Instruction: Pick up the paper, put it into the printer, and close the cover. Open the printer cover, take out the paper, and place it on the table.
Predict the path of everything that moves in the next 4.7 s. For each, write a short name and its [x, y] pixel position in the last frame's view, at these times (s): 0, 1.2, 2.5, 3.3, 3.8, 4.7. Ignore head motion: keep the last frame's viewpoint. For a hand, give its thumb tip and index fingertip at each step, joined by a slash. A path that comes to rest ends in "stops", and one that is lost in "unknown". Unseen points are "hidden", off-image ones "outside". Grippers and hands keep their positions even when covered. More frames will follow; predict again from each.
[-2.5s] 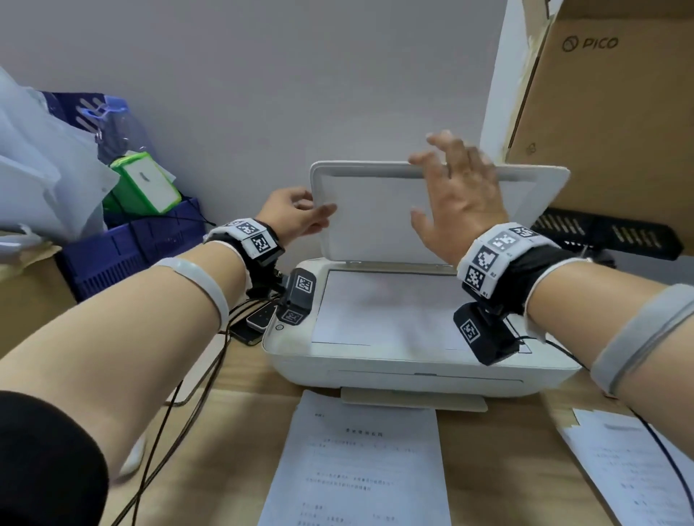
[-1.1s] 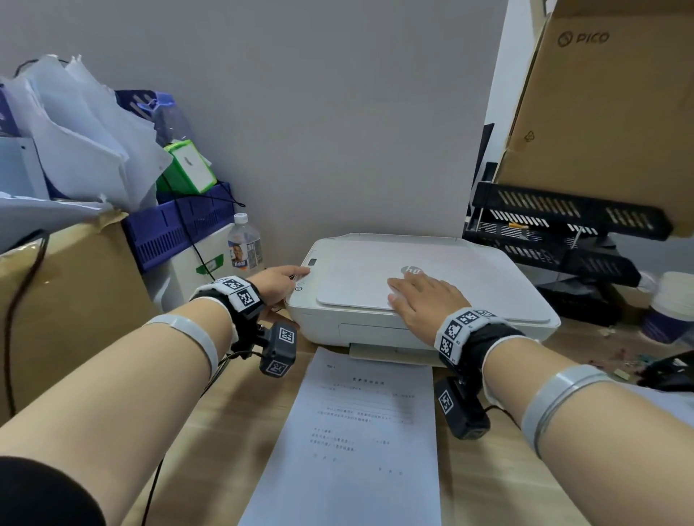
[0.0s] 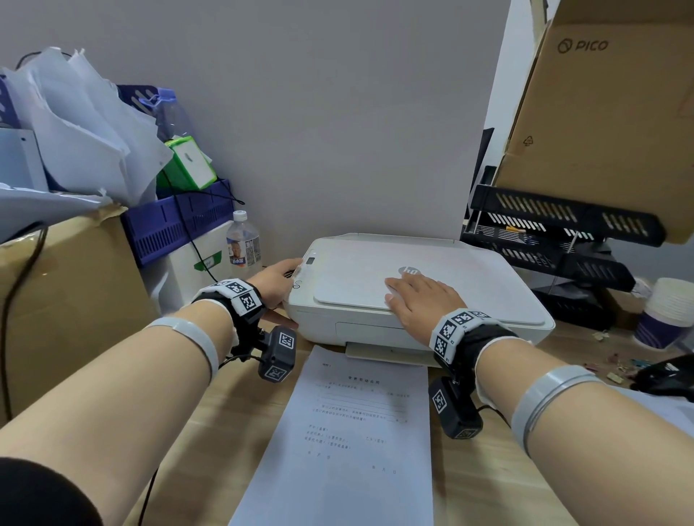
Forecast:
white printer cover: [423, 277] [423, 277] [420, 271] [428, 189] [418, 184] [423, 186]
paper sheet with gray text blocks: [398, 274] [398, 274] [398, 274] [398, 274] [402, 274] [619, 300]
left hand: [302, 291]/[309, 267] [290, 287]/[298, 285] [291, 287]/[302, 287] [344, 185]/[340, 186] [356, 199]/[346, 176] [484, 235]/[480, 234]
right hand: [392, 294]/[389, 279] [392, 293]/[388, 280] [378, 304]/[386, 290] [400, 223]/[404, 209] [416, 296]/[429, 288] outside/[681, 318]

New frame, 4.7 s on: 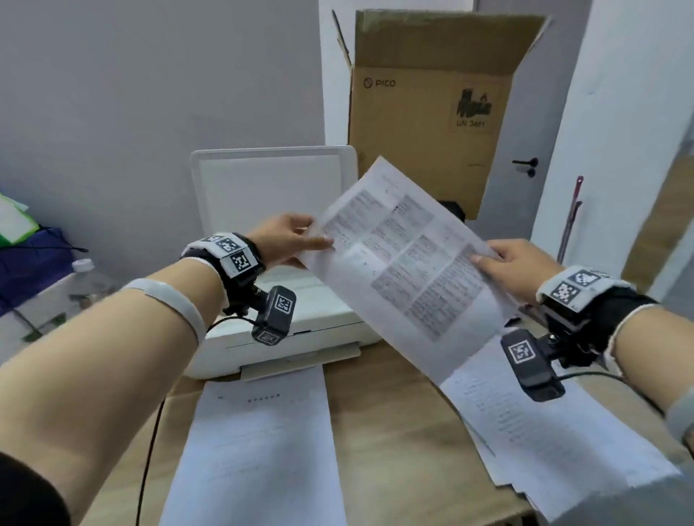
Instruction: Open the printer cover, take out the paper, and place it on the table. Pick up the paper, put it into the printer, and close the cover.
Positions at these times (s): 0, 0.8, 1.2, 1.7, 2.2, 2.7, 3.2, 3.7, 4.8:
paper sheet with gray text blocks: [407, 266] [511, 396] [472, 378] stops
paper sheet with sparse text: [260, 456] [260, 456] [260, 456] [262, 476] [274, 475] [286, 473] [281, 377] [269, 219] [288, 287]
left hand: [332, 238]/[331, 237] [440, 354]/[444, 352] [294, 380]/[293, 382] [199, 431]/[191, 407] [204, 428]/[192, 435] [198, 428]/[185, 424] [215, 300]/[213, 312] [188, 215]/[190, 212] [242, 307]/[232, 316]
right hand: [471, 256]/[467, 270] [531, 371]/[543, 352] [310, 415]/[338, 431] [314, 428]/[329, 426] [318, 422]/[339, 423] [331, 408]/[340, 415] [308, 332]/[317, 327] [360, 202]/[332, 194] [331, 302]/[329, 288]

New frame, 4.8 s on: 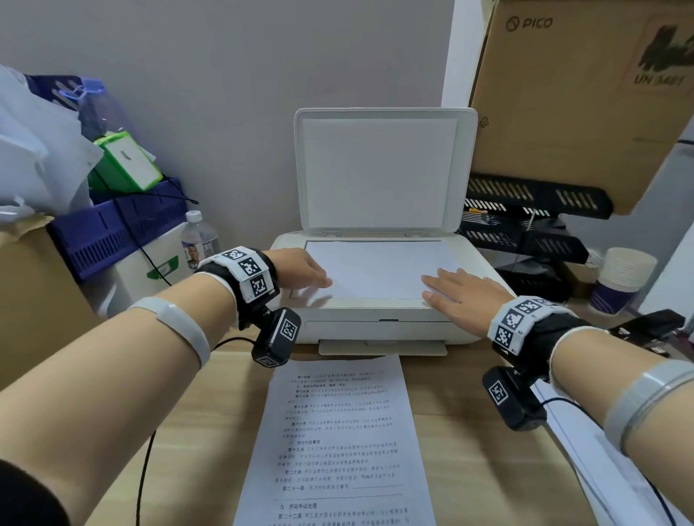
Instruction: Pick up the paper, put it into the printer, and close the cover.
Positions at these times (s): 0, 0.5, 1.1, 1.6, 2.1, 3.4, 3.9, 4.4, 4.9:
white printer cover: [383, 171] [383, 171] [379, 171] [356, 234] [391, 265] stops
paper sheet with sparse text: [382, 269] [372, 270] [357, 265] stops
left hand: [330, 281]/[318, 288] [323, 230]/[318, 224] [309, 170]/[300, 165] [287, 247]/[298, 238] [254, 287]/[271, 270] [260, 303]/[277, 274] [269, 299]/[283, 272] [265, 296]/[280, 270] [262, 291]/[274, 269]
right hand: [426, 293]/[423, 275] [413, 258]/[410, 246] [386, 179]/[385, 134] [351, 243]/[343, 235] [343, 282]/[345, 274] [348, 287]/[345, 271] stops

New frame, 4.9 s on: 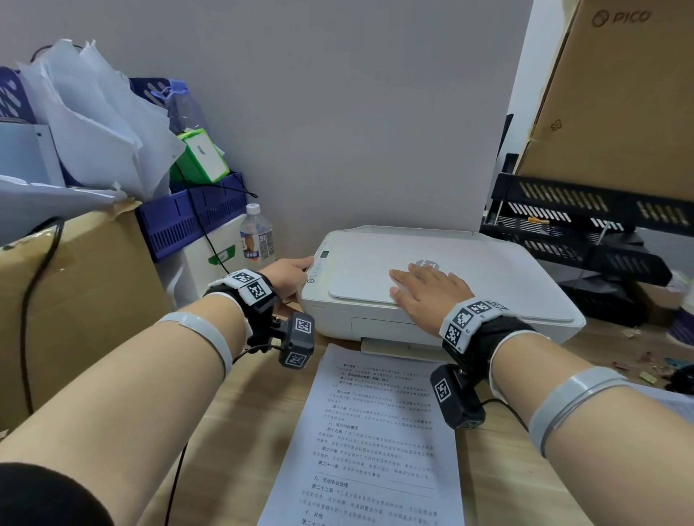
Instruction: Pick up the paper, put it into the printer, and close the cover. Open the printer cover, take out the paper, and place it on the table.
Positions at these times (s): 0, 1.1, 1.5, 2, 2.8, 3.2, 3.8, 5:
white printer cover: [442, 269] [442, 269] [442, 269] [444, 266] [443, 176] [437, 172] [443, 175] [443, 175]
paper sheet with sparse text: [411, 265] [411, 265] [411, 265] [411, 265] [411, 265] [420, 268] [423, 284] outside
left hand: [312, 283]/[324, 263] [309, 283]/[322, 262] [309, 283]/[326, 263] [308, 277]/[320, 267] [363, 174]/[356, 167] [377, 177]/[356, 160] [388, 252]/[392, 244] outside
right hand: [397, 286]/[394, 271] [397, 287]/[394, 271] [385, 296]/[394, 272] [384, 298]/[398, 283] [430, 226]/[433, 224] [445, 293]/[456, 274] [494, 323]/[484, 295] outside

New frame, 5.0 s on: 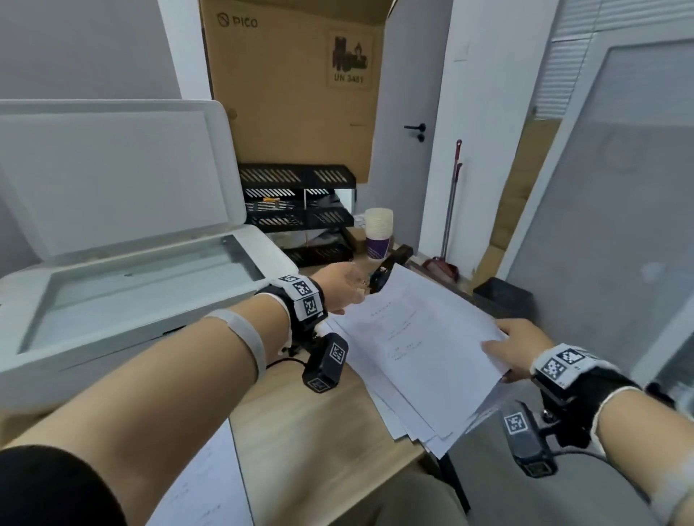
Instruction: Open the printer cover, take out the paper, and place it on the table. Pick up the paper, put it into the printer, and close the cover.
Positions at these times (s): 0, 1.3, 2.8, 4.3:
paper sheet with sparse text: [418, 347] [268, 311] stops
paper sheet with dense text: [206, 488] [184, 486] [175, 300] [162, 279]
left hand: [364, 297]/[363, 276] [113, 429]/[113, 402] [36, 230]/[54, 246] [75, 315]/[81, 309]
right hand: [484, 347]/[480, 339] [216, 427]/[224, 428] [227, 270]/[240, 279] [214, 280]/[219, 266]

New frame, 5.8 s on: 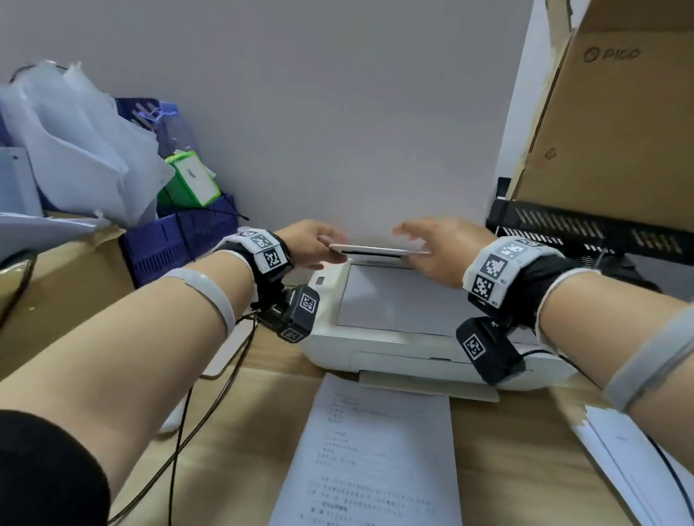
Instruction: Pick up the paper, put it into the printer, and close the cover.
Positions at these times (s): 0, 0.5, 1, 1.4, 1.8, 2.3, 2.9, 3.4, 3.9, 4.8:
white printer cover: [407, 251] [444, 301] stops
left hand: [343, 261]/[347, 249] [297, 320]/[320, 294] [300, 318]/[319, 296] [304, 317]/[324, 297] [302, 323]/[321, 297] [293, 321]/[327, 310] [297, 319]/[321, 307] [296, 318]/[320, 306] [297, 319]/[319, 306] [296, 320]/[318, 311]
right hand: [404, 254]/[393, 231] [396, 317]/[395, 302] [400, 321]/[399, 300] [401, 321]/[399, 300] [401, 322]/[399, 302] [401, 322]/[399, 302] [400, 322]/[398, 302] [401, 322]/[398, 302] [401, 322]/[399, 302] [388, 334]/[397, 305]

